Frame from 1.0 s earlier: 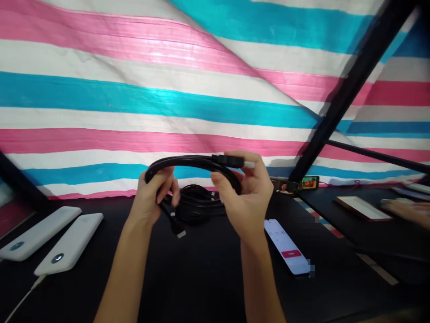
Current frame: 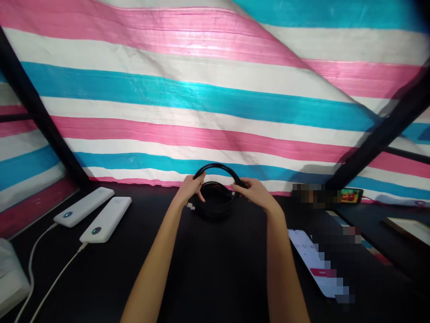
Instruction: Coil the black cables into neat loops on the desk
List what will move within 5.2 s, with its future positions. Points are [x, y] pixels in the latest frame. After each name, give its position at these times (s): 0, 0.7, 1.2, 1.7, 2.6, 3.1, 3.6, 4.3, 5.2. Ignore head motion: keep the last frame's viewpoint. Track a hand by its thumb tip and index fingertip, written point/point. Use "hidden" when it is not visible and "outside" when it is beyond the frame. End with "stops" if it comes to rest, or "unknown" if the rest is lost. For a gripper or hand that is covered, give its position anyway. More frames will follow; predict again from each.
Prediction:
black cable: [216, 184] [219, 196] stops
left hand: [208, 173]/[201, 187] [210, 196]/[209, 196] [205, 194]/[205, 193] [201, 191]/[201, 182] [201, 192]/[200, 189] [200, 188]/[202, 185] [225, 212]/[212, 183] [229, 218]/[212, 187] [217, 222]/[218, 202]
right hand: [231, 185]/[232, 188] [233, 195]/[234, 188] [229, 193]/[231, 188] [228, 192]/[229, 189] [229, 186]/[230, 186] [229, 197]/[229, 192] [230, 196]/[228, 192] [227, 195]/[226, 192] [233, 199]/[232, 192]

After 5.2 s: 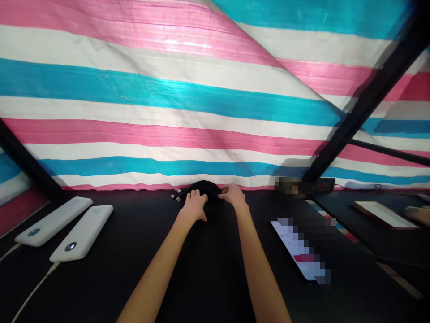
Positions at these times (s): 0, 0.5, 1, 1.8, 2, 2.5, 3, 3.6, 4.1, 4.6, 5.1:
left hand: [206, 222]/[207, 201] [202, 219]/[209, 211] [202, 219]/[205, 208] [221, 201]/[217, 194] [222, 207]/[217, 205] [218, 209]/[218, 207] [216, 207]/[214, 207] [212, 195]/[208, 197] [167, 195]/[166, 203] [171, 209]/[169, 215] [173, 210]/[170, 215]
right hand: [220, 197]/[219, 190] [220, 197]/[219, 189] [220, 196]/[222, 189] [221, 193]/[220, 189] [220, 198]/[219, 195] [219, 202]/[218, 198] [220, 204]/[220, 201] [222, 190]/[226, 191] [233, 190]/[230, 192] [235, 196]/[230, 196] [234, 196]/[232, 196]

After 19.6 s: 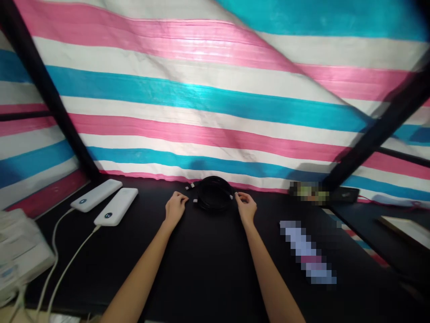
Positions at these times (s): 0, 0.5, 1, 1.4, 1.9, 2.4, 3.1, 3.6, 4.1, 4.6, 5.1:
black cable: [214, 193] [214, 193] [214, 193] [214, 193] [214, 193] [211, 192] [179, 195] [165, 190] [166, 185] [159, 184] [207, 199]
bundle of coiled black cables: [214, 199] [214, 199] [214, 199] [214, 199] [214, 199] [211, 197] [178, 200] [165, 195] [168, 192] stops
left hand: [186, 198]/[188, 200] [187, 199]/[186, 202] [186, 196]/[188, 199] [187, 198]/[188, 200] [186, 193]/[188, 192] [215, 212]/[217, 207] [195, 206]/[192, 205] [181, 197]/[178, 196] [179, 189]/[177, 187] [183, 192]/[182, 188] [219, 217]/[218, 208]
right hand: [237, 194]/[239, 194] [236, 194]/[238, 194] [237, 194]/[238, 190] [236, 194]/[236, 189] [231, 193]/[235, 188] [221, 201]/[230, 189] [217, 198]/[221, 188] [215, 201]/[218, 191] [215, 204]/[217, 193] [221, 196]/[218, 193] [227, 193]/[222, 192]

